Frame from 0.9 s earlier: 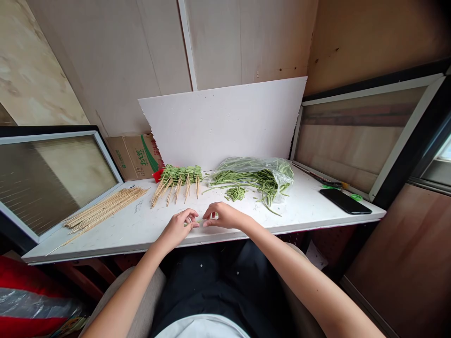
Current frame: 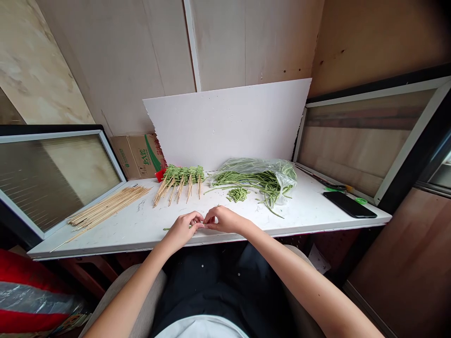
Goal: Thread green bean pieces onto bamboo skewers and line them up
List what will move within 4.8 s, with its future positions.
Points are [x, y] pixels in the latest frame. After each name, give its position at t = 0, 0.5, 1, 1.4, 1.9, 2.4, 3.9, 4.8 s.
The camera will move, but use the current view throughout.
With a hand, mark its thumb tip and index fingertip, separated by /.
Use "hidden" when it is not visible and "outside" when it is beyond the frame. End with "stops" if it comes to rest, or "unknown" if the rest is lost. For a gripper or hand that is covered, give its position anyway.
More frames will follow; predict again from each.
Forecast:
green bean being snapped shorter: [192, 225] [200, 220] [200, 221] [200, 220] [199, 221] [202, 222] [196, 224] [199, 220]
left hand: [203, 224]/[203, 223] [203, 223]/[202, 221] [204, 223]/[203, 221] [203, 223]/[202, 221] [205, 223]/[203, 221] [205, 223]/[204, 224] [204, 219]/[204, 220] [204, 221]/[206, 212]
right hand: [206, 228]/[206, 227] [212, 220]/[209, 219] [206, 221]/[204, 219] [205, 222]/[203, 217] [206, 221]/[203, 219] [208, 220]/[204, 220] [221, 211]/[224, 211] [208, 222]/[208, 216]

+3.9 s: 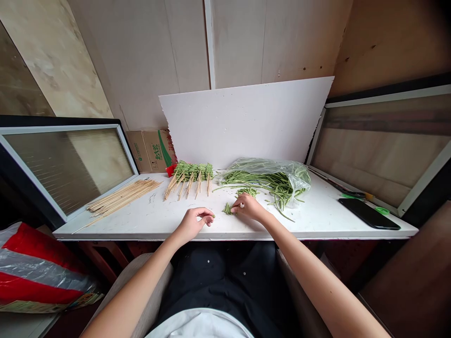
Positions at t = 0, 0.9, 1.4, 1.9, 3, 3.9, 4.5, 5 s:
green bean being snapped shorter: [206, 220] [209, 216] [212, 214] [215, 214] [211, 221] [207, 222] [210, 217] [212, 211]
left hand: [214, 216]/[214, 217] [214, 218]/[216, 209] [214, 218]/[215, 212] [216, 218]/[215, 215] [213, 220]/[215, 225] [214, 223]/[217, 226] [217, 220]/[215, 212] [213, 214]/[213, 211]
right hand: [230, 209]/[233, 210] [218, 219]/[218, 213] [219, 210]/[220, 211] [215, 218]/[217, 215] [218, 220]/[215, 222] [222, 217]/[220, 218] [219, 216]/[218, 212] [220, 210]/[221, 211]

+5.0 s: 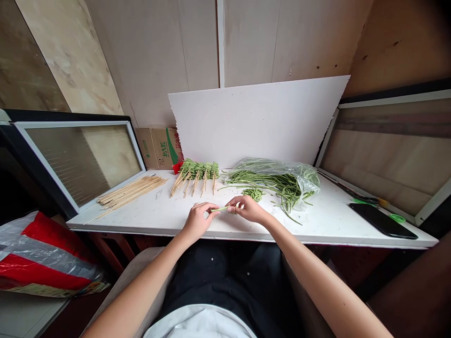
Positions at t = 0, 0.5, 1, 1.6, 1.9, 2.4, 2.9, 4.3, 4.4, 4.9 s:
green bean being snapped shorter: [218, 209] [217, 212] [216, 216] [201, 210] [201, 212] stops
bamboo skewer: [102, 215] [102, 215] [102, 215] [102, 215] [102, 215] [102, 215] hidden [194, 214] stops
short green bean piece: hidden hidden [231, 210] [247, 195] [246, 199] [246, 200] [244, 199] [253, 192] [252, 192] [244, 193]
left hand: [219, 212]/[219, 209] [220, 212]/[220, 210] [217, 214]/[220, 217] [206, 209]/[207, 209] [206, 212]/[207, 209] [143, 202]/[145, 200] [88, 224]/[89, 222] [183, 221]/[183, 221] stops
right hand: [226, 209]/[227, 210] [221, 213]/[222, 210] [222, 215]/[221, 217] [240, 196]/[241, 198] [240, 199]/[241, 200] [240, 199]/[241, 199] [239, 200]/[241, 200] [255, 186]/[249, 194] [255, 186]/[248, 196] [250, 187]/[247, 192]

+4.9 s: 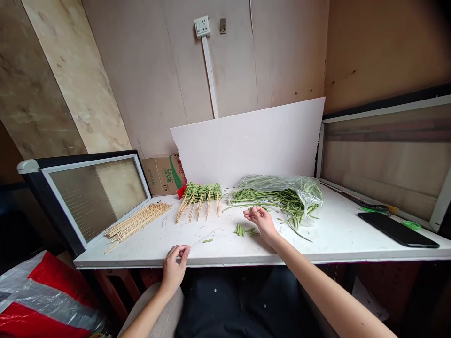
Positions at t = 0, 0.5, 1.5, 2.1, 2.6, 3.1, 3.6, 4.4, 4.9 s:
short green bean piece: [247, 213] [243, 214] [239, 216] stops
right hand: [252, 207]/[250, 211] [244, 214]/[243, 213] [241, 216]/[239, 215] [240, 217]/[238, 215] [240, 217]/[238, 214] [240, 217]/[238, 215] [240, 217]/[238, 215] [240, 216]/[237, 217] [239, 217]/[237, 221]

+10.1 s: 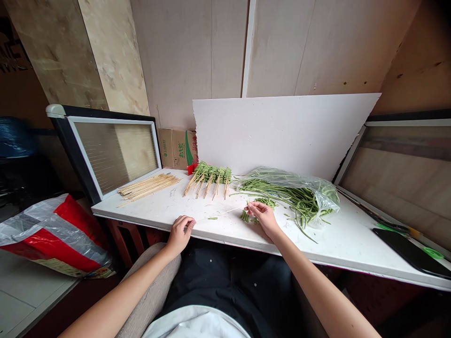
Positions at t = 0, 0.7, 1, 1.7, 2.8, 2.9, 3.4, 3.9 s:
bamboo skewer: [206, 218] [206, 217] [206, 217] [207, 218] [217, 215] [220, 217] [223, 223] [222, 223]
left hand: [194, 221]/[194, 225] [193, 221]/[194, 225] [193, 221]/[194, 225] [192, 221]/[193, 225] [197, 226]/[199, 228] [200, 231]/[202, 231] [202, 239]/[205, 241] [202, 242]/[208, 243]

